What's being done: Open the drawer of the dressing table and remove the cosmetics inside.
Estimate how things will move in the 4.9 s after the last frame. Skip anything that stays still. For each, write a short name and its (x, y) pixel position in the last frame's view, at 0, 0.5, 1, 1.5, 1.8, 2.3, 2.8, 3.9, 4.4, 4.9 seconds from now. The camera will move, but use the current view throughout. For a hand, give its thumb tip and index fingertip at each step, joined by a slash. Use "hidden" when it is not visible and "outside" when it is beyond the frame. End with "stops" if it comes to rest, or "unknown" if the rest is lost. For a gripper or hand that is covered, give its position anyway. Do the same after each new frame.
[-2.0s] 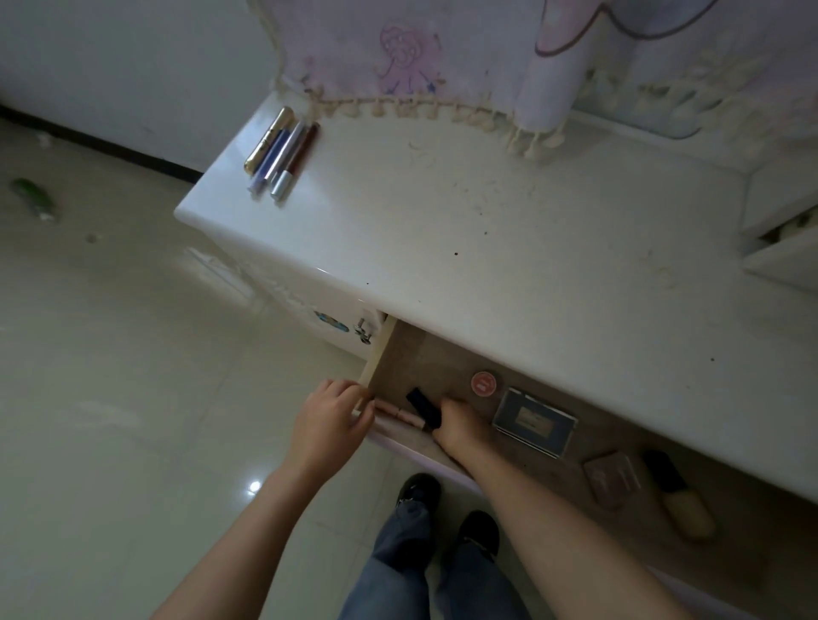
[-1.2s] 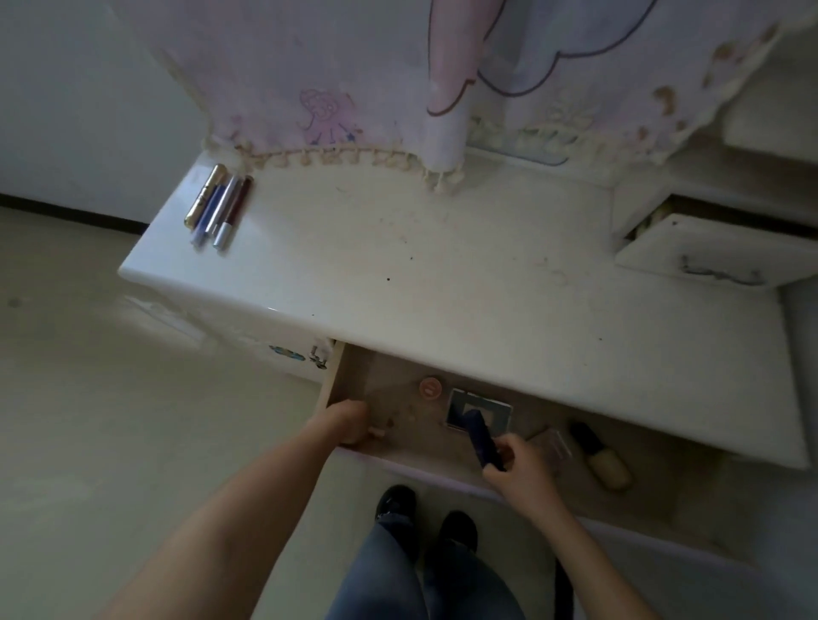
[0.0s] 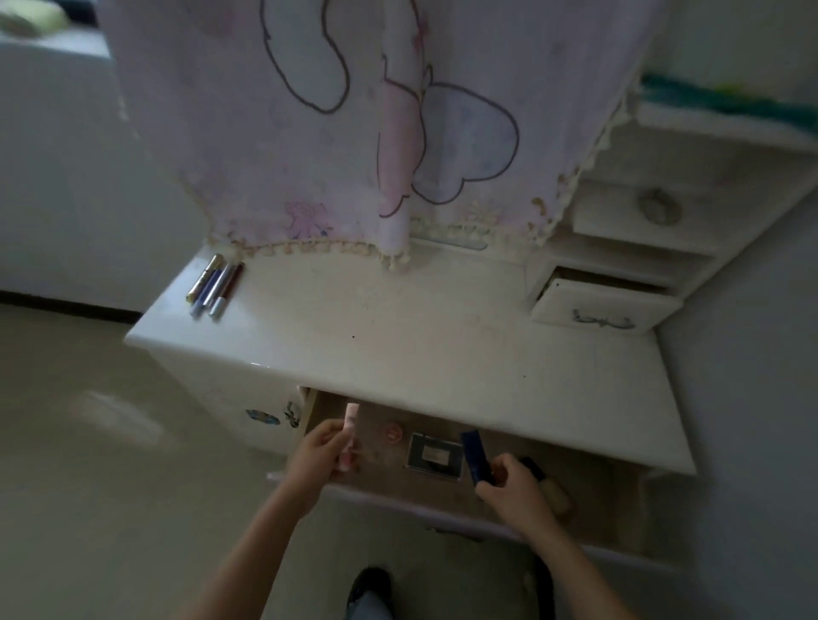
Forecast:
dark navy cosmetic tube: (477, 459) (427, 484) (238, 472) (196, 439) (224, 358) (279, 315) (283, 312) (245, 297) stops
slim pink cosmetic tube: (349, 435) (256, 561) outside outside (86, 389) (219, 299) (240, 279) (229, 294) stops
left hand: (349, 431)/(358, 434) (270, 557)/(267, 551) outside outside (95, 402)/(90, 389) (212, 310)/(215, 312) (228, 287)/(244, 269) (184, 294)/(181, 281) (270, 339)/(291, 331) (313, 468)/(310, 467)
right hand: (472, 484)/(481, 475) (434, 525)/(435, 511) (234, 522)/(237, 504) (179, 481)/(194, 463) (214, 382)/(223, 372) (269, 328)/(275, 327) (270, 322)/(277, 320) (238, 296)/(257, 304) (332, 400)/(344, 408) (416, 577)/(419, 579)

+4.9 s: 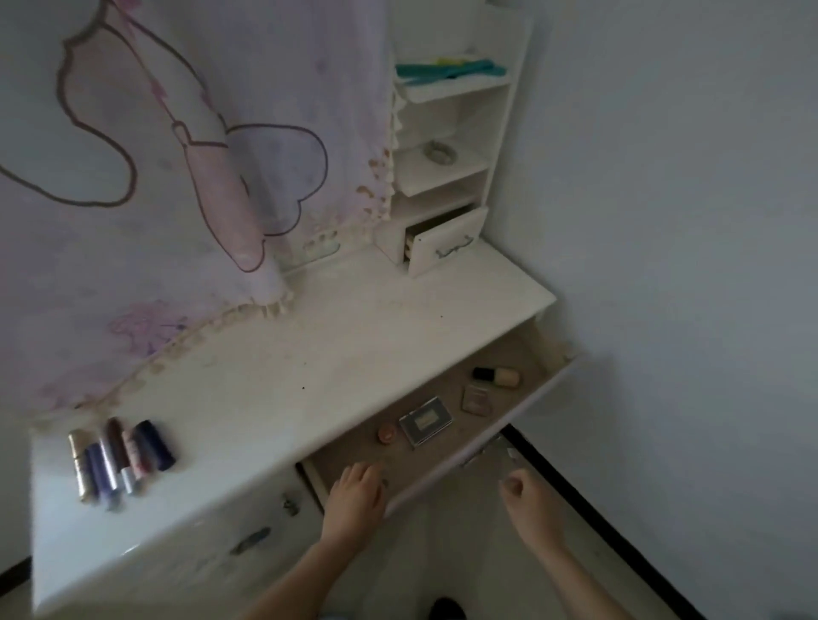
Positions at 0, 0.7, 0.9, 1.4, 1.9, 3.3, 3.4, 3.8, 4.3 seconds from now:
small round coral pot: (387, 435) (387, 435) (387, 435) (384, 432) (386, 447) (224, 436) (216, 431) (203, 417) (211, 416)
black rectangular makeup palette: (426, 421) (426, 421) (426, 421) (423, 423) (440, 420) (300, 378) (285, 378) (261, 380) (266, 379)
left hand: (381, 498)/(375, 501) (379, 465)/(372, 459) (388, 449)/(381, 437) (388, 439)/(383, 418) (393, 456)/(382, 442) (230, 442)/(216, 428) (219, 442)/(209, 428) (223, 450)/(207, 430) (228, 452)/(212, 429)
right hand: (503, 484)/(504, 485) (459, 418)/(456, 403) (451, 411)/(447, 399) (440, 427)/(420, 398) (457, 431)/(440, 401) (320, 389)/(299, 357) (305, 391)/(288, 358) (277, 394)/(265, 363) (283, 391)/(269, 360)

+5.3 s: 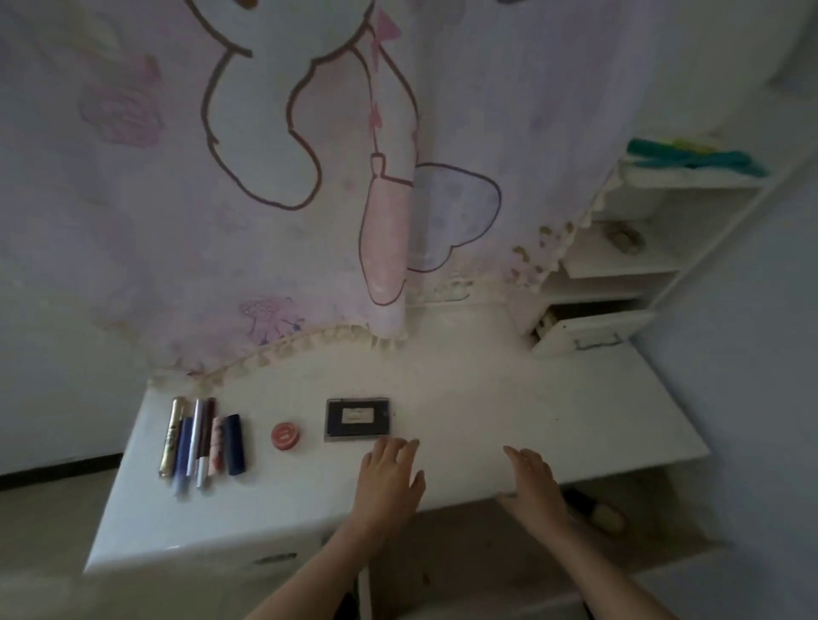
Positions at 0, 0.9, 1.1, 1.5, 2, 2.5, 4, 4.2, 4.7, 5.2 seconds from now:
small square pink eyeshadow compact: (563, 526) (563, 526) (563, 526) (563, 526) (562, 522) (555, 528) (563, 492) (532, 468) (448, 433) (440, 395)
foundation bottle with black cap: (596, 511) (596, 511) (596, 511) (596, 511) (593, 508) (582, 514) (663, 444) (629, 421) (535, 384) (504, 366)
left hand: (424, 459)/(417, 424) outside/(592, 598) (589, 591)/(578, 579) (582, 542)/(565, 529) (576, 533)/(545, 512) (569, 529)/(535, 507) (581, 513)/(537, 456) (550, 489)/(511, 437) (459, 450)/(431, 407) (440, 409)/(427, 372)
right hand: (492, 488)/(505, 440) outside/(730, 604) outside/(706, 572) (676, 555)/(668, 523) (610, 521)/(603, 508) (595, 524)/(587, 501) (668, 481)/(669, 447) (633, 455)/(635, 423) (529, 410)/(533, 386) (493, 378)/(502, 368)

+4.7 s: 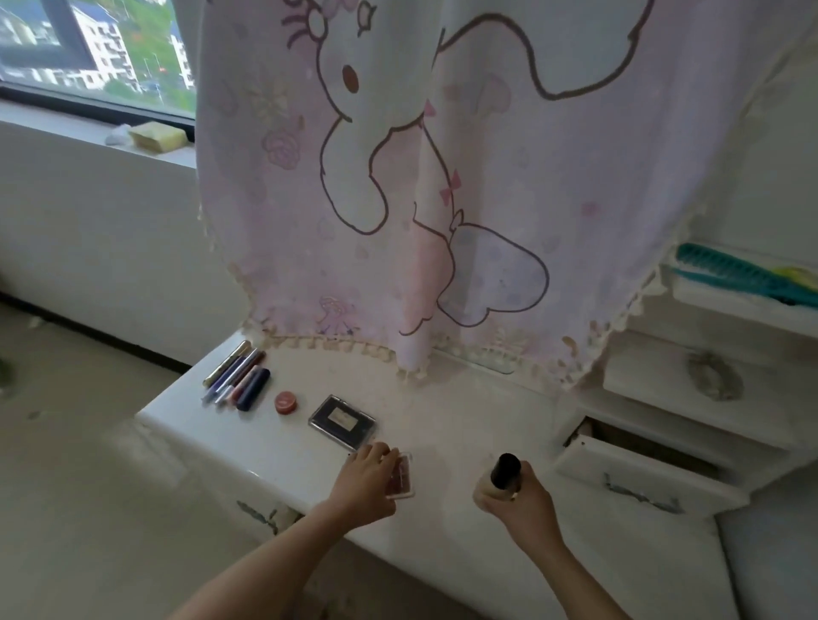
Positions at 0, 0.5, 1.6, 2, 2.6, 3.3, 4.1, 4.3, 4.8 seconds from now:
small square pink eyeshadow compact: (396, 476) (420, 443) stops
foundation bottle with black cap: (502, 478) (492, 448) (498, 455) stops
wide drawer with lilac front: (383, 592) (383, 592) (383, 592) (383, 592) outside outside outside outside (445, 619)
left hand: (394, 496)/(397, 444) (410, 455)/(421, 417) (418, 489)/(419, 466) outside outside outside outside outside/(416, 584) outside/(416, 555)
right hand: (479, 499)/(497, 478) (473, 454)/(488, 449) (496, 521)/(524, 502) outside outside outside outside outside outside/(584, 605)

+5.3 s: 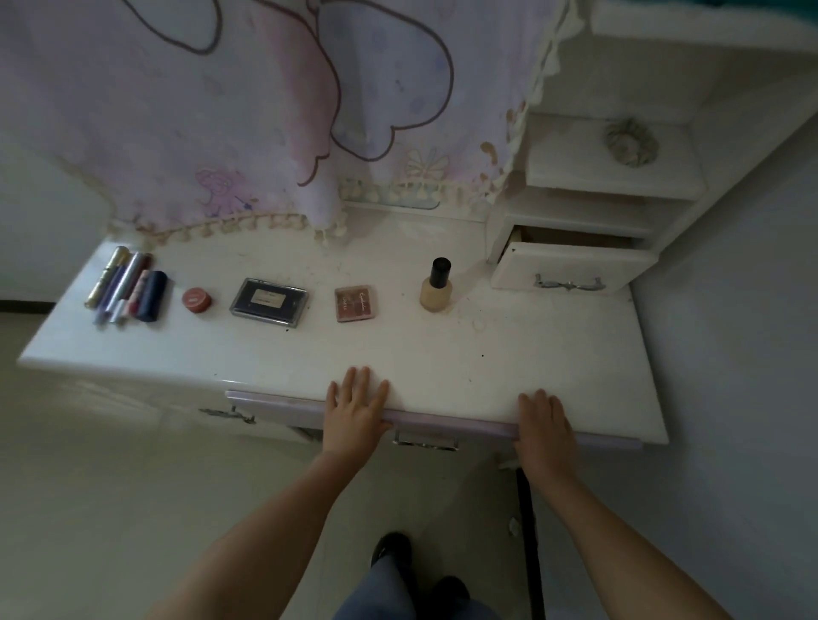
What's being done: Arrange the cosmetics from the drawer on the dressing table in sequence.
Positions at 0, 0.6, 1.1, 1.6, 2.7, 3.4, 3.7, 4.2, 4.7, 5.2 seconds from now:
wide drawer with lilac front: (428, 427) (390, 383) (390, 383) (390, 383) hidden hidden hidden hidden hidden hidden
gold mascara tube: (106, 276) (106, 276) (106, 276) (106, 276) (106, 276) (79, 267) outside outside outside outside
left hand: (382, 456)/(377, 403) (257, 482)/(220, 444) outside outside (70, 296)/(74, 294) (76, 288)/(80, 291) outside outside outside outside
right hand: (525, 428)/(526, 388) (440, 437)/(430, 380) (247, 552)/(216, 485) (89, 448)/(84, 397) (125, 244)/(125, 251) (63, 241)/(68, 248) outside outside outside outside

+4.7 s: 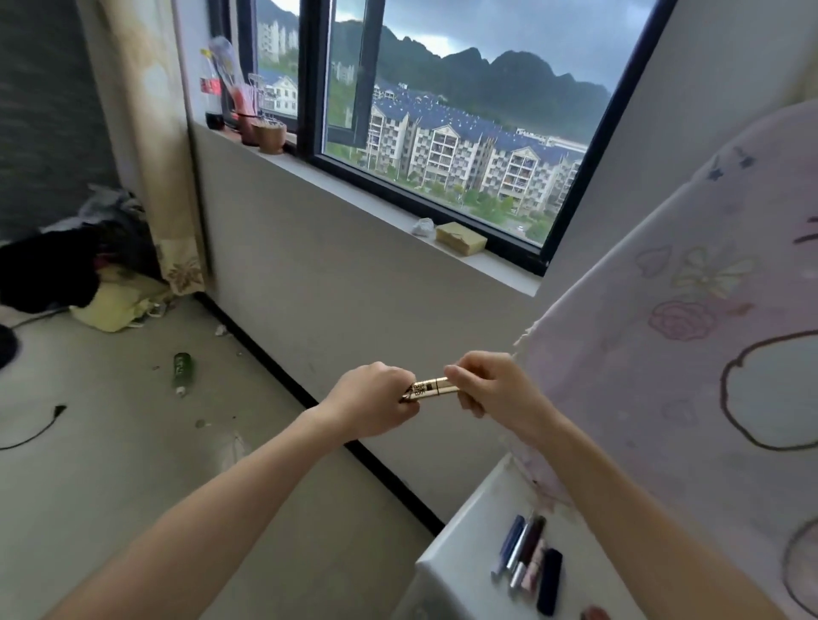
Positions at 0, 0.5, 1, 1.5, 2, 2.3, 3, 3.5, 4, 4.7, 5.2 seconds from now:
gold mascara tube: (432, 387) (492, 441) (544, 485) (510, 473) (484, 459) (506, 477) (510, 504) (491, 519) stops
periwinkle blue cosmetic pen: (509, 546) (509, 546) (509, 546) (509, 546) (509, 546) (509, 546) (509, 546) (509, 546) (509, 546) (513, 536) (550, 472)
left hand: (412, 393)/(396, 400) (464, 438)/(453, 442) (517, 477)/(503, 478) (477, 466)/(466, 470) (452, 474)/(444, 464) (480, 492)/(466, 481) (493, 520)/(495, 521) (477, 537)/(474, 536) (480, 543)/(467, 522) (505, 551)/(495, 560) (534, 482)/(527, 474)
right hand: (443, 369)/(457, 387) (502, 450)/(505, 425) (560, 466)/(550, 470) (531, 446)/(526, 484) (512, 468)/(510, 451) (537, 476)/(536, 465) (533, 506)/(524, 495) (521, 495)/(499, 498) (525, 495)/(498, 483) (528, 502)/(514, 499) (576, 453)/(578, 464)

